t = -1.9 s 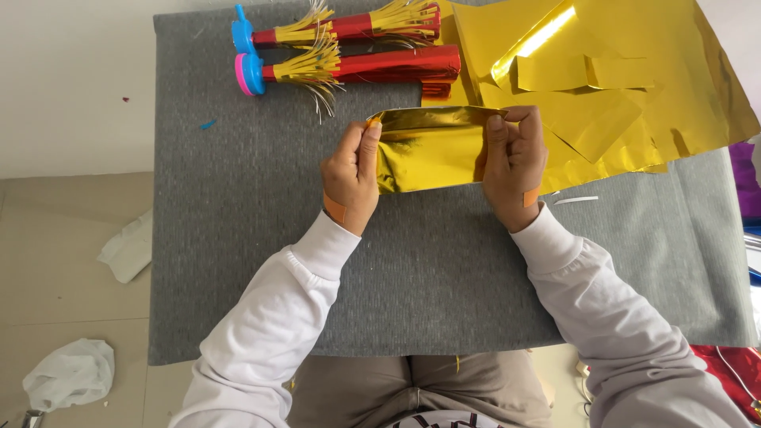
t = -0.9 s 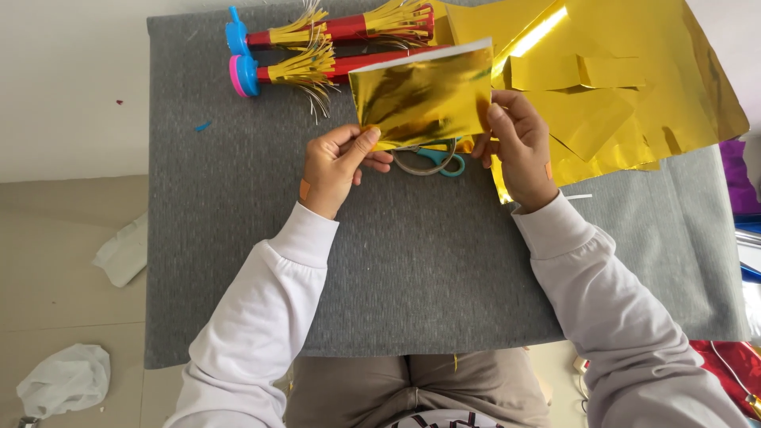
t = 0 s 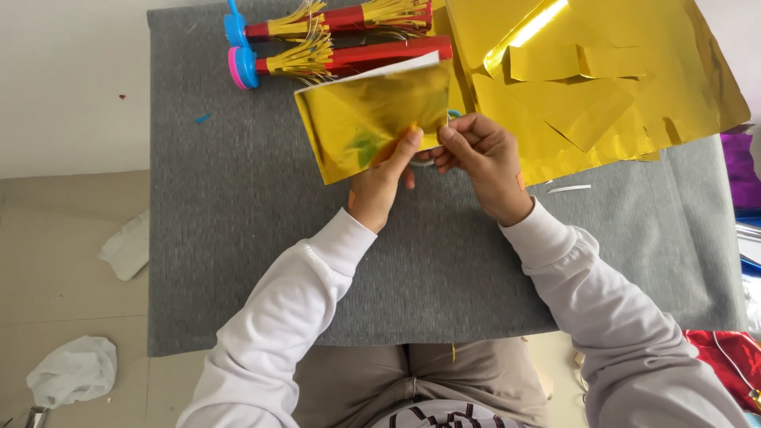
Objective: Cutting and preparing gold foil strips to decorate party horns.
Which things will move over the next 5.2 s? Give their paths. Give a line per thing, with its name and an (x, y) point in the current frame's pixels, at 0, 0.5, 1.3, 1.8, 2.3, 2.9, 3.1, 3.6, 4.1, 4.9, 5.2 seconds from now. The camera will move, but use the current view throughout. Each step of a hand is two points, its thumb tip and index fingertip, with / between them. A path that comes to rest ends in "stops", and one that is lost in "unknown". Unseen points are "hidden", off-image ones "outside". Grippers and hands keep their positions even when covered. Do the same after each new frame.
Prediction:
folded gold foil piece: (375, 117) (299, 88) (333, 103) (376, 124) (355, 120) (334, 108) (331, 106) (402, 132) (399, 139) (406, 117) (396, 111)
teal-handled scissors: (419, 145) (419, 145) (418, 149) (465, 110) (445, 105) (382, 157) (382, 156) (494, 100) (487, 100) stops
roll of tape: (421, 141) (438, 110) (504, 98) stops
left hand: (419, 130)/(415, 135) (349, 97)/(342, 89) (377, 131)/(368, 118) (412, 151)/(400, 140) (403, 137)/(398, 135) (394, 136)/(392, 124) (395, 131)/(398, 124) (435, 175)/(436, 165) (418, 152)/(424, 142) (344, 114)/(377, 104) (336, 115)/(369, 103)
right hand: (443, 130)/(443, 130) (442, 144)/(438, 139) (461, 161)/(443, 128) (436, 140)/(450, 119) (430, 140)/(433, 114) (399, 201)/(402, 194) (400, 203)/(403, 197) (476, 129)/(483, 102) (456, 130)/(467, 118) stops

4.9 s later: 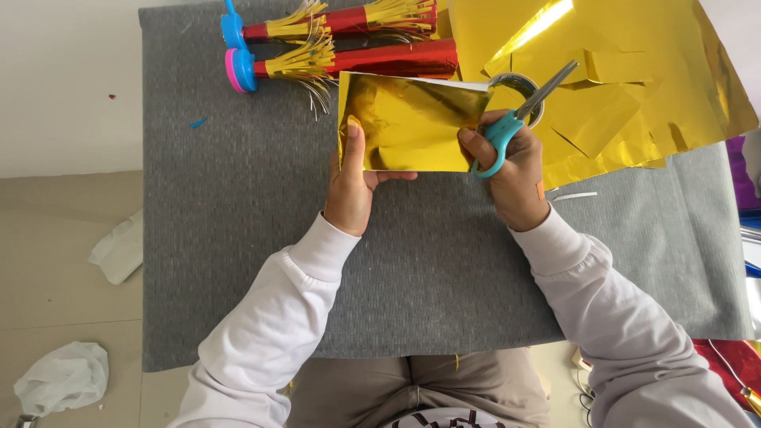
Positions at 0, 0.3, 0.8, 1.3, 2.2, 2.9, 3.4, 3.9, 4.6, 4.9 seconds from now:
folded gold foil piece: (411, 124) (401, 117) (378, 131) (330, 110) (332, 113) (335, 111) (351, 119) (352, 118) (366, 126) (368, 126)
teal-handled scissors: (516, 117) (514, 120) (498, 130) (431, 181) (432, 175) (432, 174) (438, 170) (438, 168) (443, 164) (444, 163)
left hand: (348, 122)/(382, 111) (340, 122)/(373, 109) (416, 147)/(429, 143) (374, 131)/(385, 117) (379, 137)/(389, 119) (378, 141)/(379, 118) (396, 152)/(392, 130) (396, 150)/(392, 128) (405, 152)/(404, 133) (407, 154)/(406, 135)
right hand: (460, 137)/(473, 126) (459, 140)/(470, 129) (448, 148)/(454, 135) (406, 211)/(414, 195) (409, 204)/(414, 198) (407, 205)/(414, 199) (412, 198)/(416, 194) (412, 194)/(419, 194) (417, 187)/(423, 194) (417, 187)/(426, 193)

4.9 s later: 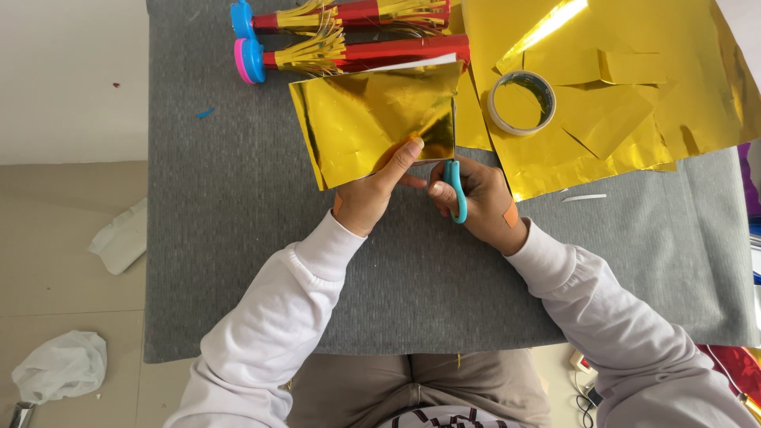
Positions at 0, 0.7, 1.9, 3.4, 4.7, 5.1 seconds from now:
folded gold foil piece: (377, 121) (384, 126) (393, 132) (351, 112) stops
teal-handled scissors: (453, 160) (460, 155) (467, 148) (438, 178) stops
left hand: (416, 150)/(415, 131) (422, 158)/(416, 140) (430, 159)/(428, 147) (400, 140)/(389, 118) stops
right hand: (424, 184)/(433, 191) (430, 175)/(441, 187) (434, 167)/(447, 177) (413, 207)/(426, 197) (413, 202)/(421, 198) (413, 199)/(423, 199)

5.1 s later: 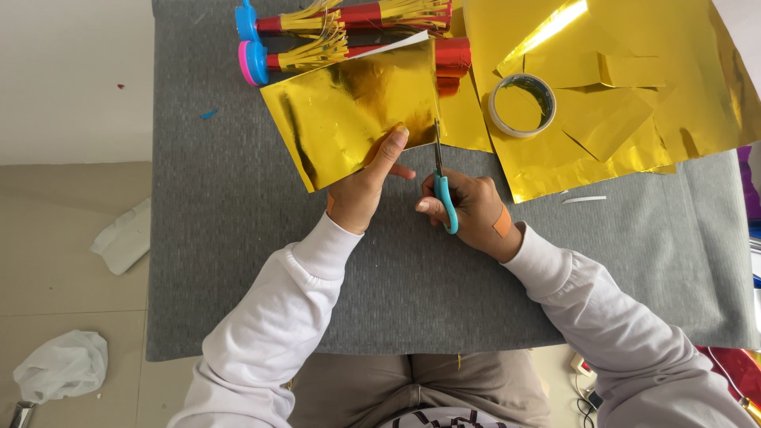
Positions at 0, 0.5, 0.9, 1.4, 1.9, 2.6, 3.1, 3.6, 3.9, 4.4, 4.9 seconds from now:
folded gold foil piece: (353, 112) (364, 121) (365, 121) (372, 124) (376, 128) (381, 131) (386, 133) (391, 136) (395, 138) (396, 139) (403, 143)
teal-handled scissors: (440, 175) (444, 173) (443, 171) (446, 169) (449, 167) (453, 166) (457, 163) (460, 160) (463, 157) (463, 156) (470, 152)
left hand: (400, 141)/(397, 120) (400, 139)/(396, 129) (404, 143)/(398, 143) (413, 142)/(399, 150) (420, 142)/(407, 158) (420, 147)/(405, 155) (427, 146)/(410, 146) (432, 147)/(416, 141) (435, 150)/(418, 144) (433, 156)/(417, 140) (441, 159)/(426, 146)
right hand: (415, 200)/(425, 200) (415, 200)/(421, 196) (417, 197)/(425, 196) (416, 195)/(424, 194) (421, 193)/(427, 191) (422, 189)/(432, 190) (424, 184)/(441, 195) (427, 181)/(444, 192) (433, 177)/(446, 189) (434, 175)/(447, 189) (440, 170)/(446, 176)

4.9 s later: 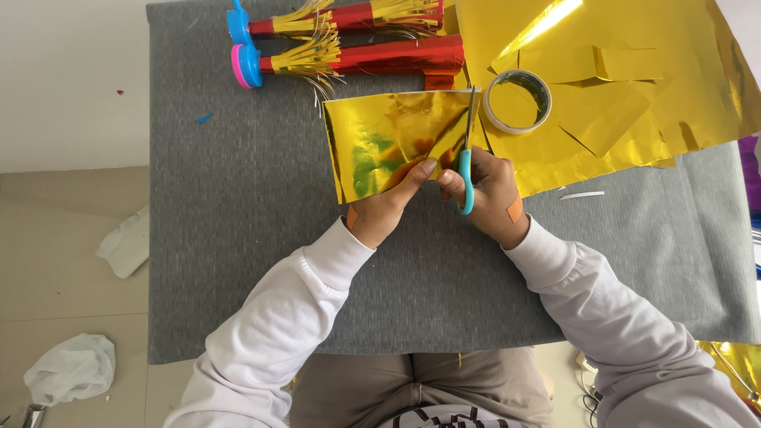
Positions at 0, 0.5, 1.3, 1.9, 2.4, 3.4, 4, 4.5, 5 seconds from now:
folded gold foil piece: (397, 143) (397, 142) (377, 121) (342, 109) (349, 113) (350, 114) (347, 115) (357, 116) (366, 121)
teal-handled scissors: (466, 150) (466, 150) (455, 158) (432, 182) (432, 180) (433, 178) (432, 176) (436, 175) (440, 172)
left hand: (435, 159)/(420, 145) (434, 157)/(417, 146) (418, 152)/(417, 152) (397, 146)/(395, 130) (402, 139)/(407, 125) (404, 145)/(405, 131) (404, 140)/(407, 127) (408, 149)/(402, 131) (412, 155)/(411, 144)
right hand: (436, 169)/(443, 175) (435, 169)/(442, 177) (424, 185)/(440, 182) (402, 213)/(419, 202) (407, 212)/(424, 201) (410, 208)/(422, 198) (408, 204)/(417, 202) (409, 205)/(418, 201) (413, 202)/(421, 196)

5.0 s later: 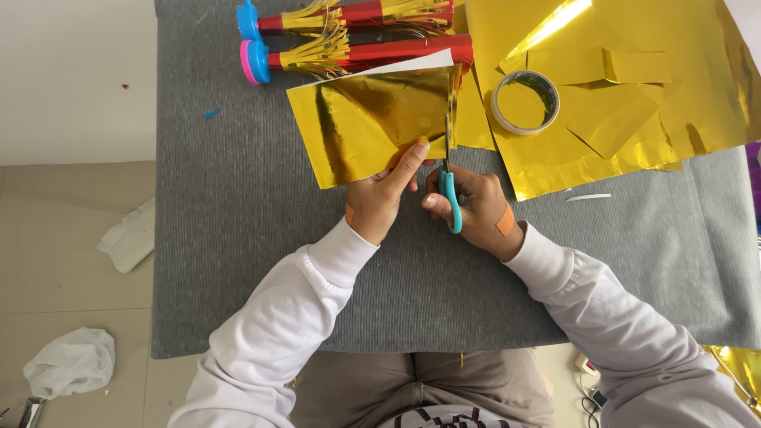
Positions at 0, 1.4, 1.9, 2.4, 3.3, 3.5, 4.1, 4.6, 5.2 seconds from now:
folded gold foil piece: (373, 119) (388, 125) (399, 130) (399, 130) (408, 135) (407, 135) (410, 124) (411, 122) (364, 101)
teal-handled scissors: (447, 171) (456, 164) (464, 159) (465, 157) (473, 151) (472, 149) (476, 147) (476, 150) (442, 180)
left hand: (419, 153)/(418, 142) (428, 160)/(425, 151) (435, 155)/(433, 152) (438, 158)/(434, 163) (444, 155)/(439, 160) (446, 155)/(441, 161) (446, 164)/(442, 162) (435, 164)/(432, 158) (409, 138)/(407, 131)
right hand: (419, 200)/(427, 195) (425, 189)/(439, 196) (432, 182)/(448, 186) (434, 177)/(446, 189) (440, 170)/(453, 183) (440, 170)/(453, 184) (444, 166)/(456, 184) (445, 173)/(458, 181) (415, 216)/(427, 203)

